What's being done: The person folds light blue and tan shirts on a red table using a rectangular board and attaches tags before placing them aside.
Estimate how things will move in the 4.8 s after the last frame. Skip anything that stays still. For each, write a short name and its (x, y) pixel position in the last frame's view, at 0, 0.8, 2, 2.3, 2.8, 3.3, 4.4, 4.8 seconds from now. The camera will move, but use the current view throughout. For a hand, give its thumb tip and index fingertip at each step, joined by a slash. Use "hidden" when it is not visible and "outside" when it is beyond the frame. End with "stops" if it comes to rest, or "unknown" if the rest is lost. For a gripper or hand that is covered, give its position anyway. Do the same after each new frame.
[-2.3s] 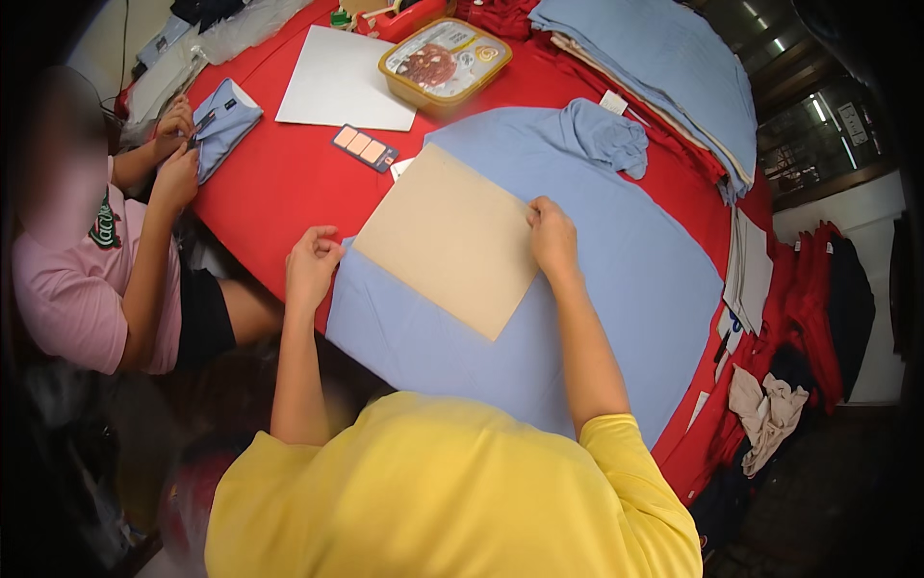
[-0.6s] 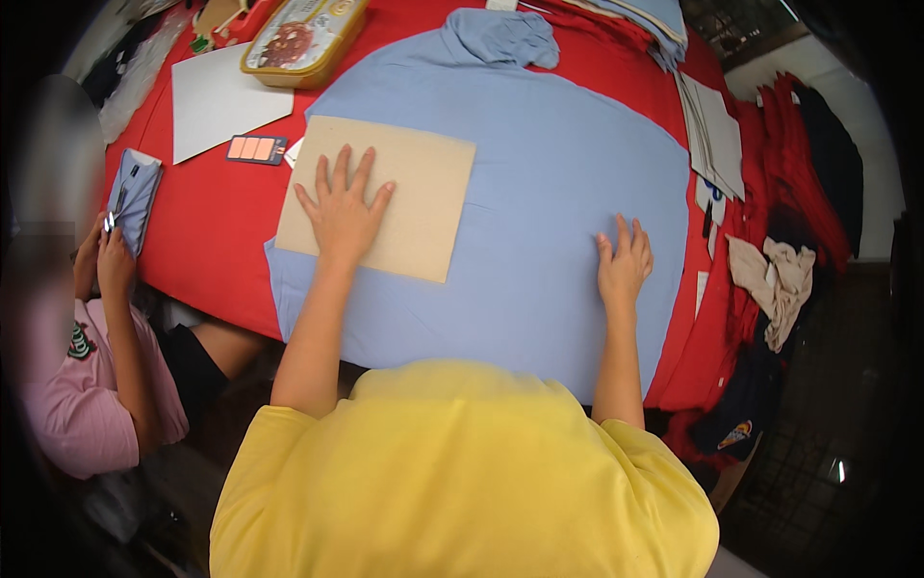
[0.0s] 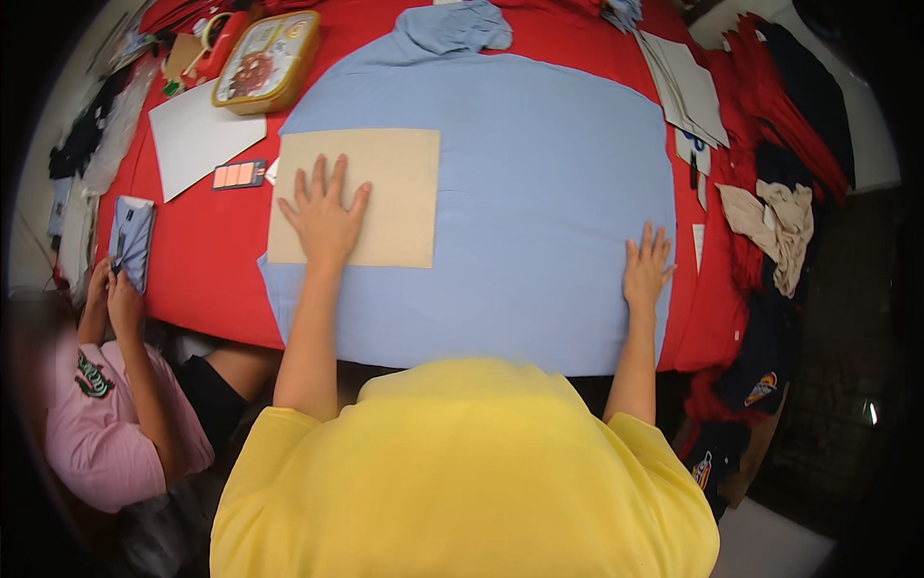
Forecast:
light blue shirt: (484, 217) (484, 217) (484, 217) (480, 184) (418, 233) (438, 221) (505, 255) (462, 260)
left hand: (363, 187)/(340, 157) (355, 186)/(331, 159) (373, 189)/(343, 163) (376, 192)/(338, 164) (356, 199)/(330, 169) (327, 212)/(334, 183) (320, 231)/(316, 214) (323, 227)/(321, 215)
right hand: (630, 243)/(650, 225) (641, 319)/(665, 303) (334, 106)/(304, 109) (465, 38)/(458, 24) (364, 168)/(351, 136) (486, 133)/(456, 120) (635, 209)/(650, 188) (428, 308)/(436, 276)

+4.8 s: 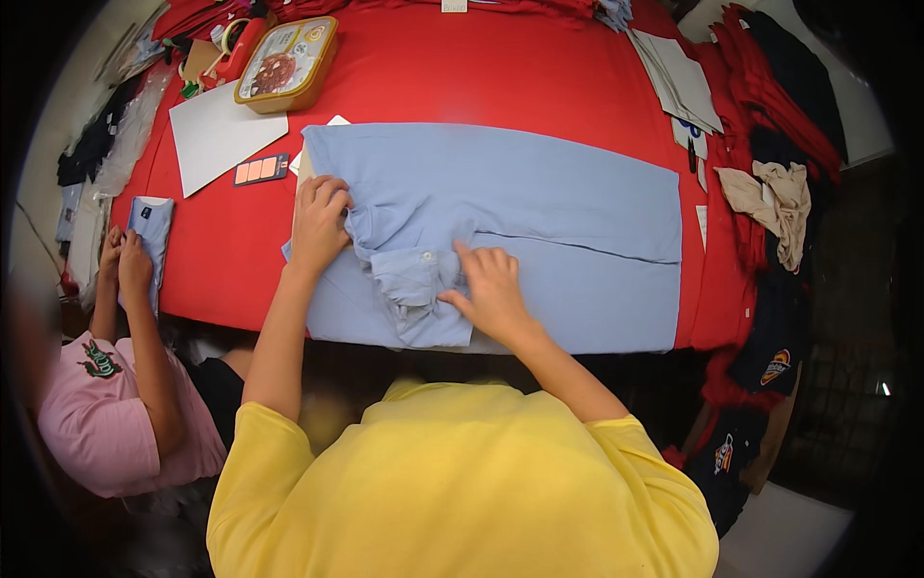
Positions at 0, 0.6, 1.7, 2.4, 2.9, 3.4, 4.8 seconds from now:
light blue shirt: (484, 238) (482, 246) (460, 224) (494, 206) (500, 218) (478, 214) (492, 203)
left hand: (346, 218)/(344, 205) (353, 222)/(351, 195) (331, 147)/(348, 174) (330, 179)/(321, 167) (314, 182)/(302, 175) (331, 176)/(325, 166) (319, 204)/(329, 202)
right hand: (451, 290)/(458, 259) (537, 258)/(534, 235) (476, 163)/(440, 158) (679, 241)/(678, 240) (645, 211)/(654, 201) (521, 101)/(502, 82) (590, 246)/(570, 229)

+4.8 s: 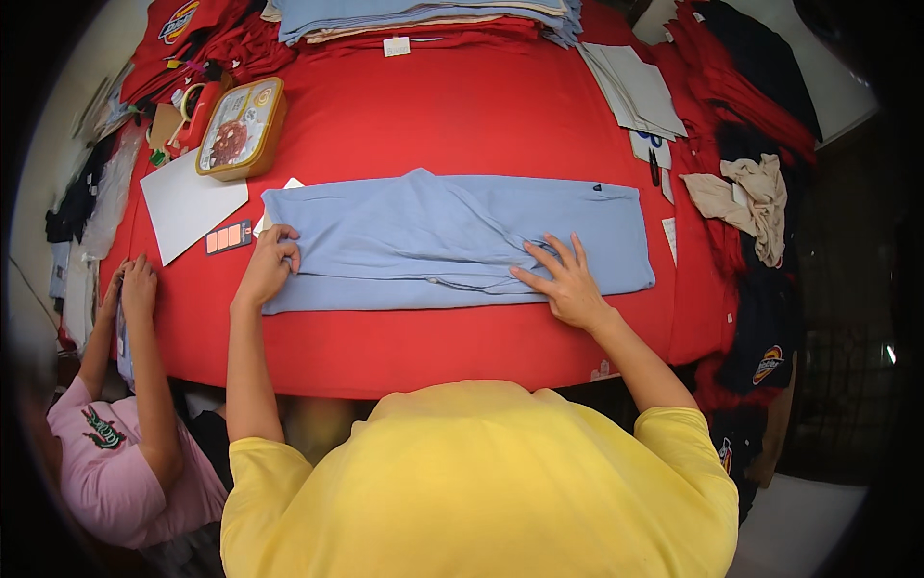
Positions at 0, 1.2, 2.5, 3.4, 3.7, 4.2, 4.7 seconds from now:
light blue shirt: (455, 243) (447, 241) (455, 241) (414, 242) (414, 243) (406, 244) (413, 243)
left hand: (285, 266)/(294, 263) (523, 264)/(523, 229) (514, 248)/(521, 231) (459, 240)/(445, 215) (466, 258)/(462, 213) (421, 260)/(423, 220) (442, 229)/(439, 202)
right hand: (549, 282)/(526, 268) (611, 233)/(627, 220) (625, 206)/(621, 197) (477, 280)/(478, 247) (567, 235)/(565, 226) (545, 247)/(546, 235) (551, 252)/(555, 253)

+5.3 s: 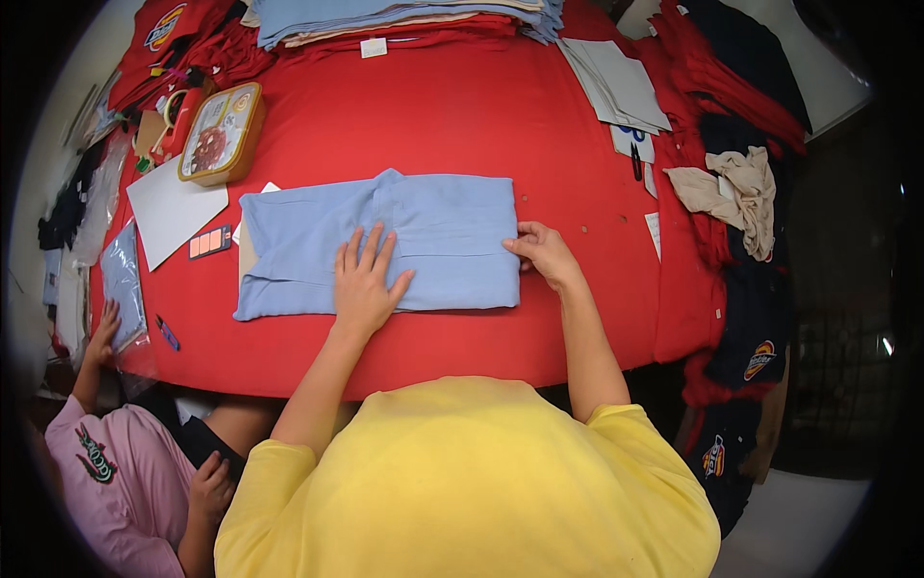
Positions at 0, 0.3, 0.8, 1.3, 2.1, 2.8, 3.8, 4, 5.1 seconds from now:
rectangular cardboard folding board: (247, 250) (247, 250) (247, 250) hidden hidden hidden hidden hidden (399, 307)
light blue shirt: (383, 243) (379, 244) (335, 248) (312, 248) (412, 246) (421, 240) (422, 240) (423, 242) (409, 269)
left hand: (409, 272)/(394, 238) (441, 267)/(437, 236) (391, 194)/(384, 190) (251, 241)/(236, 240) (378, 301)/(363, 295) (388, 158)/(365, 159) (353, 287)/(343, 298) (353, 288)/(344, 294) (292, 269)/(301, 226)
right hand: (506, 239)/(511, 238) (504, 246)/(506, 242) (441, 272)/(432, 255) (423, 276)/(414, 260) (391, 223)/(389, 175) (465, 214)/(481, 184) (471, 295)/(479, 311) (467, 295)/(480, 316) (525, 290)/(514, 264)

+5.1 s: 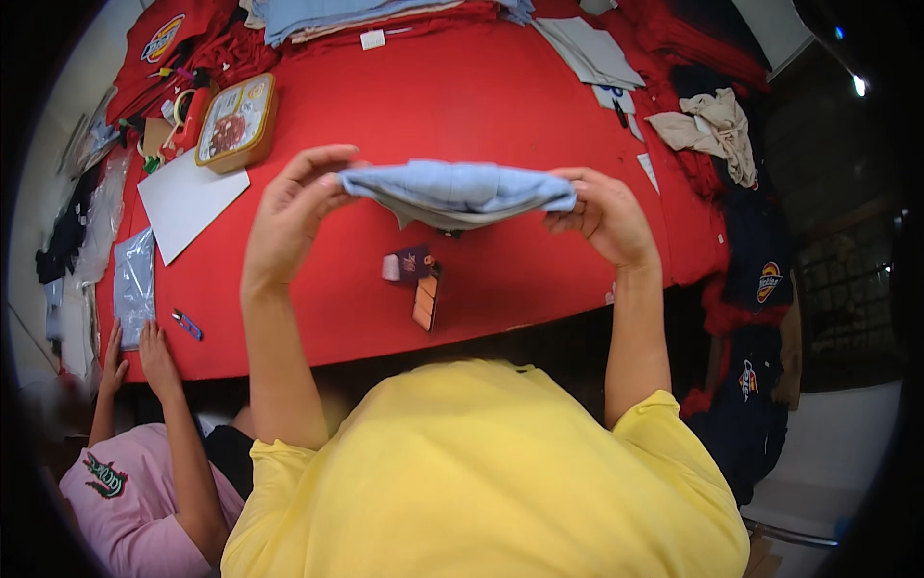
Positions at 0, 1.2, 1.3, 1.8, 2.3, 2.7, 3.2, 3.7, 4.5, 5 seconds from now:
rectangular cardboard folding board: (455, 217) (431, 172) (436, 168) (435, 169) (434, 170) (434, 168) stops
light blue shirt: (456, 188) (440, 241) (444, 242) (448, 242) (444, 240) stops
left hand: (349, 189)/(355, 153) (365, 160)/(368, 166) (369, 153)/(368, 155) (475, 173)/(466, 168) (369, 174)/(368, 172) (372, 172)/(368, 174) (380, 165)/(377, 171) stops
right hand: (563, 189)/(546, 175) (439, 140)/(433, 137) (480, 129)/(472, 127) (486, 156)/(491, 160) (492, 171)/(492, 160) (407, 183)/(407, 171) (489, 155)/(495, 147) (491, 167)/(497, 165) (470, 224)/(473, 211) (480, 175)/(485, 159)

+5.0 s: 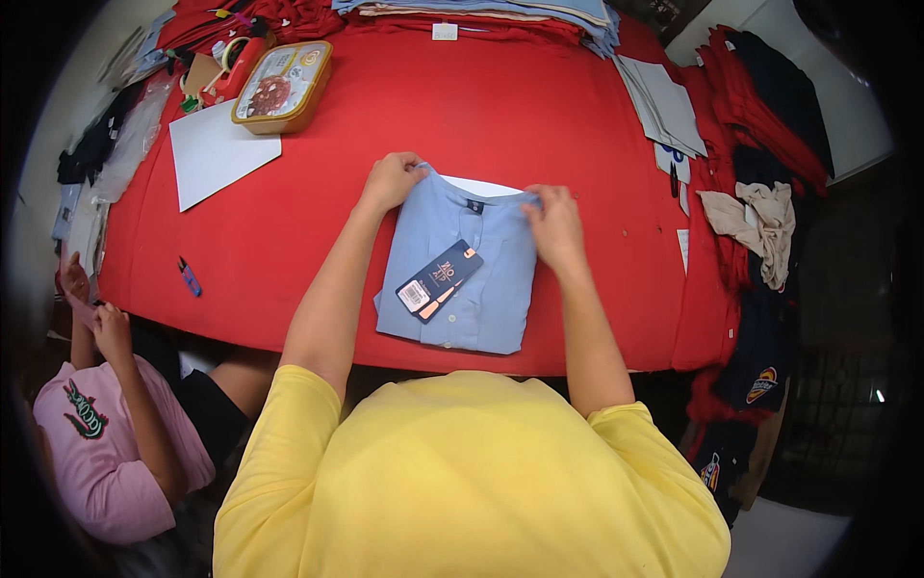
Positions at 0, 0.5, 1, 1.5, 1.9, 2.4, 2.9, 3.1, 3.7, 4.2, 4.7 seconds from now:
rectangular cardboard folding board: (479, 186) (341, 186) (293, 184) (248, 183) stops
light blue shirt: (459, 269) (326, 261) (234, 247) stops
light blue shirt: (484, 4) (484, 4) (484, 4) outside (457, 144) (446, 263) (426, 271) (425, 335) (466, 205) stops
yellow food container with printed lid: (282, 85) (282, 85) (282, 85) (282, 85) (282, 85) (282, 85) (282, 85) (282, 85) (311, 82) (394, 71) (542, 112)
left hand: (424, 172)/(420, 169) (291, 171)/(288, 163) (285, 168)/(271, 146) (436, 235)/(428, 199) (361, 186)/(346, 173) (474, 158)/(459, 152) (406, 209)/(395, 209) (219, 221)/(207, 213) (279, 100)/(263, 103) (359, 94)/(354, 79) (451, 72)/(437, 62)
right hand: (518, 213)/(528, 196) (386, 204)/(389, 203) (379, 71)/(380, 64) outside (448, 246)/(442, 240) (463, 337)/(463, 324) (522, 205)/(516, 203) (749, 292)/(750, 294) (537, 188)/(531, 168) (432, 110)/(439, 69) (578, 187)/(588, 139)

